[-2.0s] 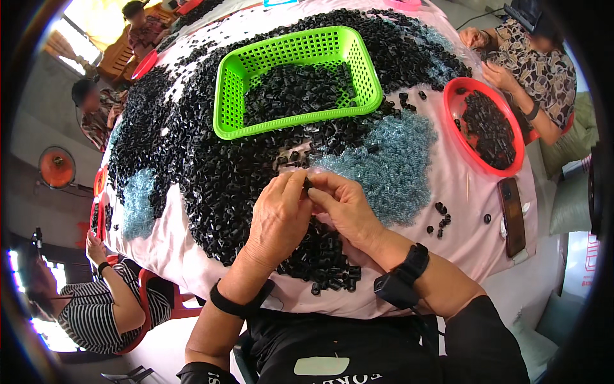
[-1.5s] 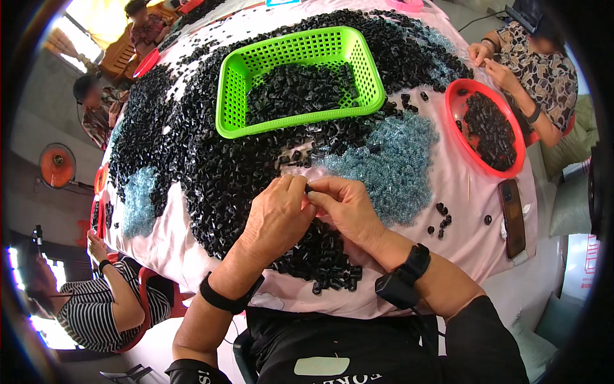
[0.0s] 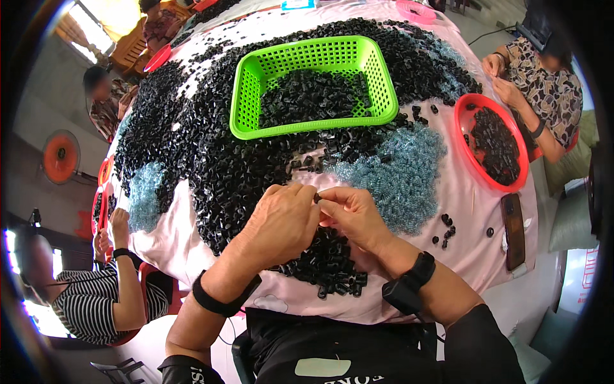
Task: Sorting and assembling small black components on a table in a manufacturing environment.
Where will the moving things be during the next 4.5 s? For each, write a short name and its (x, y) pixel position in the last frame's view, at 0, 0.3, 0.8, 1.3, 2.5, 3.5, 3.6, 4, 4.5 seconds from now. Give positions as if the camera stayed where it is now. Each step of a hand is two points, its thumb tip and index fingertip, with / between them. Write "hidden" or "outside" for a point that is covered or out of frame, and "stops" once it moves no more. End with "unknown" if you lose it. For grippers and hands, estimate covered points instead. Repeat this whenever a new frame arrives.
small black plastic component: (317, 198) (315, 202) (314, 201) (312, 201) (312, 205) (270, 131) hidden hidden hidden
left hand: (317, 211)/(308, 210) (310, 201)/(307, 208) (304, 197)/(299, 202) (310, 209)/(305, 203) (320, 214)/(301, 209) (276, 141)/(271, 123) (264, 106)/(261, 84) (327, 164)/(348, 142) (287, 180)/(294, 167)
right hand: (318, 201)/(311, 204) (316, 203)/(306, 206) (316, 202)/(306, 206) (314, 203)/(306, 208) (315, 200)/(307, 217) (319, 195)/(312, 186) (321, 195)/(316, 180) (322, 196)/(315, 175) (322, 193)/(319, 173)

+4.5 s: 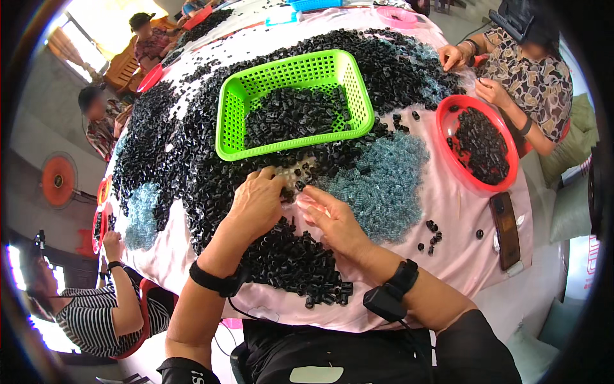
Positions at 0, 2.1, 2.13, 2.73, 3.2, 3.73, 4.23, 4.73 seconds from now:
left hand: (273, 196)/(280, 183) (252, 206)/(262, 178) (252, 208)/(263, 180) (271, 225)/(279, 205) (294, 209)/(300, 186) (275, 236)/(276, 219) (303, 201)/(315, 176) (273, 206)/(276, 188)
right hand: (306, 208)/(303, 188) (309, 206)/(305, 190) (308, 206)/(304, 189) (311, 209)/(308, 187) (313, 210)/(316, 184) (305, 228)/(302, 186) (322, 199)/(321, 183) (321, 198)/(322, 177)

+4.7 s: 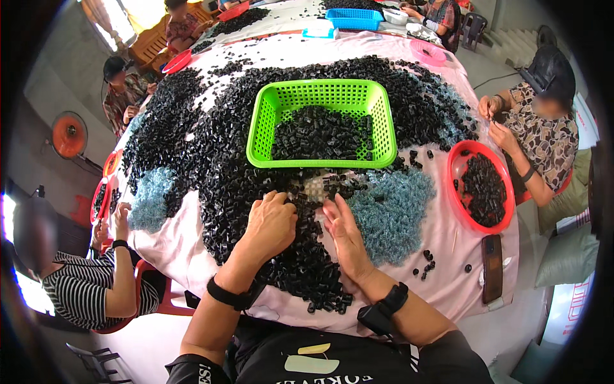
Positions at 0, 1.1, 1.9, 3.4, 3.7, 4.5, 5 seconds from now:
left hand: (290, 215)/(295, 199) (298, 223)/(306, 210) (289, 214)/(292, 211) (304, 203)/(307, 194) (307, 206)/(308, 197) (310, 242)/(310, 232) (294, 232)/(292, 223)
right hand: (338, 217)/(338, 197) (347, 215)/(334, 194) (350, 207)/(324, 195) (348, 212)/(324, 196) (335, 213)/(324, 197) (324, 225)/(318, 220) (329, 222)/(324, 216)

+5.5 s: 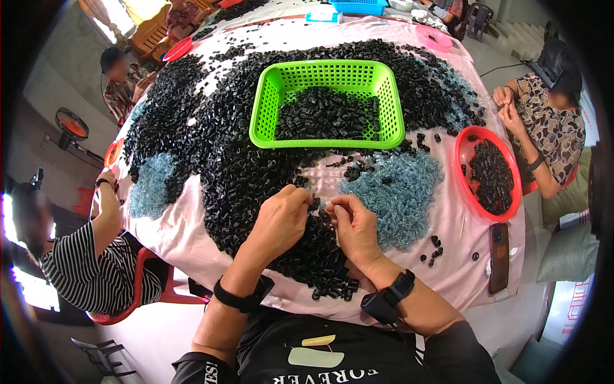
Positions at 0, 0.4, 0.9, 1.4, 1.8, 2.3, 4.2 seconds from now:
left hand: (305, 205)/(306, 201) (320, 205)/(320, 201) (306, 199)/(307, 193) (308, 201)/(309, 194) (309, 202)/(310, 197) unknown
right hand: (335, 206)/(332, 203) (337, 206)/(332, 203) (343, 202)/(337, 191) (378, 248)/(369, 224) (373, 252)/(346, 221) (355, 270)/(293, 234) (493, 346)/outside

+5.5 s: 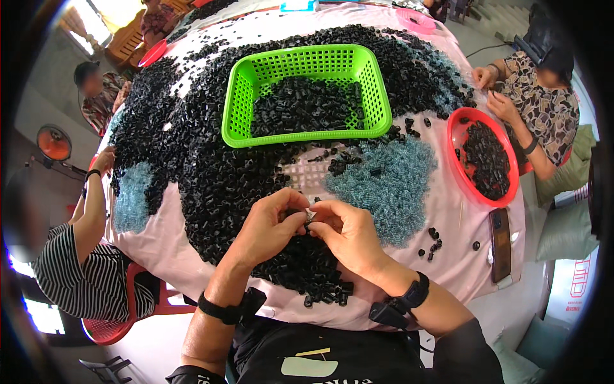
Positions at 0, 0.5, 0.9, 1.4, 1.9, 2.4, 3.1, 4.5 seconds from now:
small black plastic component: (309, 217) (312, 215) (318, 209) (315, 209) (317, 202) (320, 201) (316, 210) (310, 218)
left hand: (304, 215)/(307, 208) (307, 217)/(310, 210) (317, 218)/(318, 203) (317, 216)/(322, 199) (311, 213)/(317, 205) (314, 216)/(319, 210) (311, 217)/(313, 216) (304, 216)/(313, 184)
right hand: (312, 225)/(312, 211) (314, 220)/(315, 211) (322, 209)/(323, 201) (323, 206)/(322, 200) (318, 216)/(316, 197) (320, 214)/(320, 194) (319, 216)/(314, 201) (316, 218)/(312, 211)

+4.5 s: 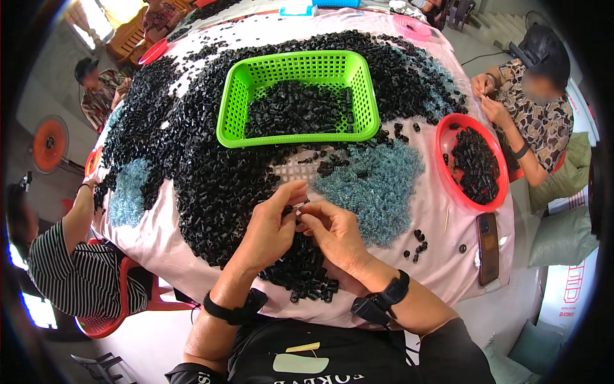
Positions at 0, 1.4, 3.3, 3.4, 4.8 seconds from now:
small black plastic component: (298, 217) (336, 190) (308, 207) (308, 207) (307, 200)
left hand: (292, 215)/(302, 184) (309, 214)/(310, 208) (298, 201)/(301, 196) (298, 202)/(302, 197) (295, 207)/(298, 202)
right hand: (304, 217)/(301, 210) (329, 194)/(329, 186) (307, 213)/(301, 208) (307, 212)/(301, 208) (312, 212)/(307, 207)

